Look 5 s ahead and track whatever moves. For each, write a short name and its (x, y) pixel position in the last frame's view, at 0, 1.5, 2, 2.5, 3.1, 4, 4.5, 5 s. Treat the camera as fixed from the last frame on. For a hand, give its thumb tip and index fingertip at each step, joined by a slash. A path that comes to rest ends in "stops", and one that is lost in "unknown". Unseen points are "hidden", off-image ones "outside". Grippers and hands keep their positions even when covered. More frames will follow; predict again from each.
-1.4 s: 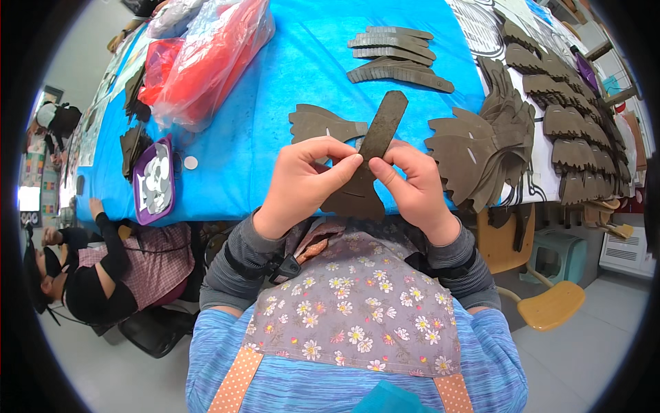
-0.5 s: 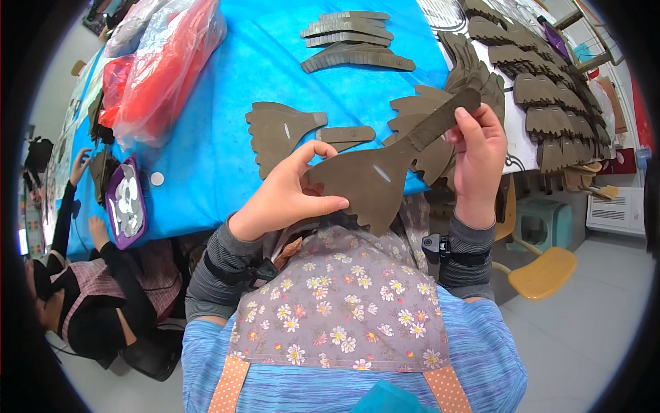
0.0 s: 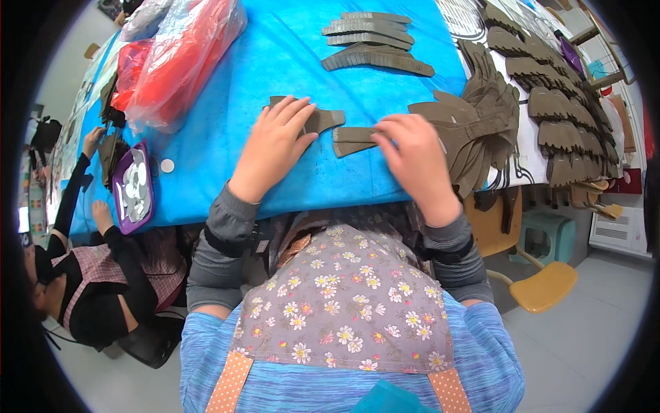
brown fan-shaped piece: (301, 118) (283, 170) (283, 172) (287, 175) (310, 195) (406, 153) (451, 127) (451, 127)
brown fan-shaped piece: hidden (304, 122) (304, 122) (304, 122) (304, 122) (304, 122) (302, 127) (288, 164)
short brown strip: (359, 148) (344, 183) (346, 186) (347, 182) (352, 109) (481, 97) (495, 109) (495, 109)
short brown strip: (359, 134) (359, 134) (359, 134) (359, 134) hidden hidden (364, 146) (356, 171)
black wrist camera with strap and cable: (450, 249) (443, 255) (446, 256) (443, 260) (451, 264) (487, 239) (446, 240) (436, 258)
black wrist camera with strap and cable: (229, 244) (231, 273) (231, 275) (221, 277) (218, 267) (231, 260) (232, 228) (225, 269)
left hand: (310, 130)/(313, 106) (311, 192)/(318, 178) (311, 192)/(325, 170) (311, 207)/(330, 186) (321, 159)/(320, 150) (344, 195)/(352, 143) (317, 141)/(322, 117) (308, 187)/(318, 172)
right hand: (377, 140)/(381, 129) (345, 195)/(352, 184) (346, 196)/(353, 188) (349, 193)/(351, 184) (353, 145)/(354, 141) (487, 78)/(485, 78) (362, 147)/(369, 135) (355, 184)/(357, 171)

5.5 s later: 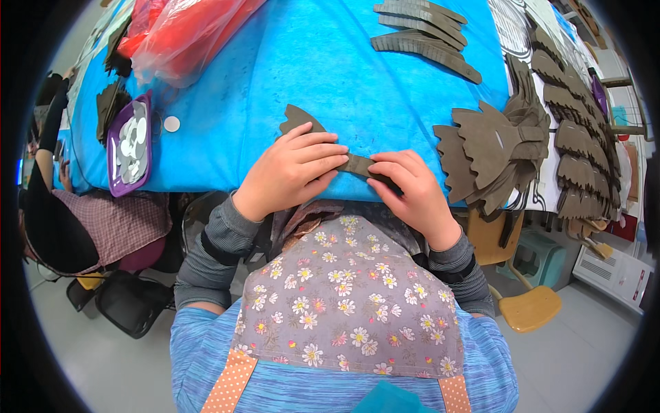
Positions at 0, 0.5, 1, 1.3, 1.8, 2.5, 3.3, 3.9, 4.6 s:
brown fan-shaped piece: (309, 144) (310, 143) (311, 142) (312, 143) (370, 162) (472, 176) (493, 150) (530, 109) (526, 104)
short brown strip: (373, 171) (373, 171) (374, 168) (374, 163) (414, 98) (536, 105) (526, 112) hidden hidden
pile of brown fan-shaped pieces: (499, 150) (499, 150) (499, 150) (499, 150) (499, 150) (499, 150) (493, 141) (517, 105) (522, 113)
black wrist camera with strap and cable: (450, 274) (450, 273) (450, 275) (453, 271) (458, 263) (503, 257) (476, 260) (519, 196) (527, 242)
black wrist camera with strap and cable: (227, 253) (227, 253) (219, 257) (223, 245) (251, 244) (274, 234) (333, 154) (439, 139) (271, 230)
left hand: (330, 171)/(343, 157) (330, 171)/(343, 157) (334, 197)/(357, 170) (345, 170)/(360, 139) (379, 116)/(380, 120) (420, 191)/(430, 138) (443, 181)/(491, 124) (515, 141)/(519, 80) (393, 201)/(415, 180)
right hand: (371, 183)/(374, 168) (370, 181)/(373, 169) (375, 180)/(373, 170) (376, 177)/(371, 164) (397, 129)/(392, 130) (533, 95)/(525, 94) (494, 155)/(523, 149) (528, 107)/(520, 97) (545, 128)/(545, 129)

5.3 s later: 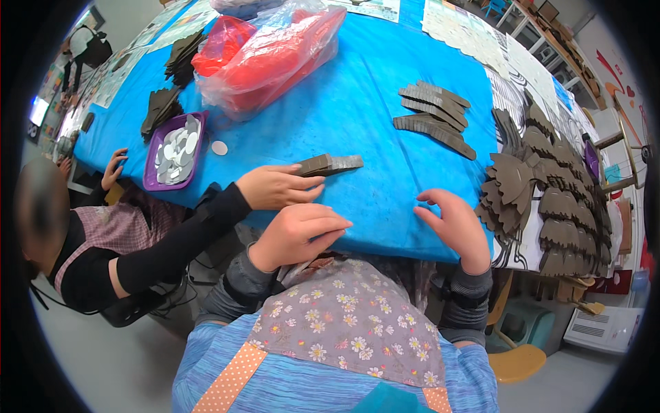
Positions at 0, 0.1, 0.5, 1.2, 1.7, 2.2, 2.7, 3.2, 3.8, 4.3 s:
stack of short brown strips: (330, 164) (330, 164) (333, 165) (411, 151) (441, 157) (450, 170) stops
black wrist camera with strap and cable: (464, 310) (462, 312) (452, 312) (461, 281) (485, 234) (477, 260) (444, 221) (453, 183) (435, 188) (409, 144)
black wrist camera with strap and cable: (242, 294) (241, 292) (250, 248) (313, 257) (292, 256) (280, 261) (303, 261) (318, 253) (324, 233) (307, 233)
left hand: (339, 233)/(344, 226) (335, 219)/(340, 206) (318, 178)/(316, 159) (422, 152)/(422, 152) (418, 196)/(421, 193) (404, 211)/(411, 191) (430, 230)/(440, 199) (430, 201)/(451, 178) (415, 144)/(429, 111) (383, 138)/(394, 111)
right hand: (417, 209)/(422, 200) (412, 212)/(417, 203) (384, 216)/(385, 205) (401, 169)/(412, 144) (437, 159)/(430, 147) (449, 135)/(450, 127) (406, 88)/(405, 88) (436, 85)/(433, 80) (430, 118)/(430, 104) (397, 240)/(404, 184)

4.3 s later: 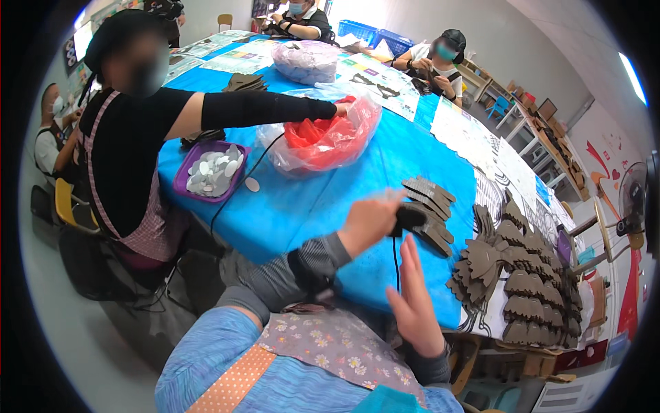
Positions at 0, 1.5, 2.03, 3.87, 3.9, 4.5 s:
black wrist camera with strap and cable: (408, 218) hidden (364, 206) (363, 223) (363, 223) (335, 249)
black wrist camera with strap and cable: (309, 274) (238, 296) (249, 260) (307, 176) (317, 171) (304, 185)
left hand: (388, 213)/(400, 194) (315, 222)/(321, 212) (291, 156)/(296, 155) (318, 230)/(311, 194) (327, 246)/(320, 205) (299, 241)/(298, 228)
right hand: (387, 287)/(400, 245) (404, 138)/(409, 124) (344, 219)/(343, 213) (311, 180)/(318, 176) (317, 175)/(325, 171) (335, 259)/(336, 231)

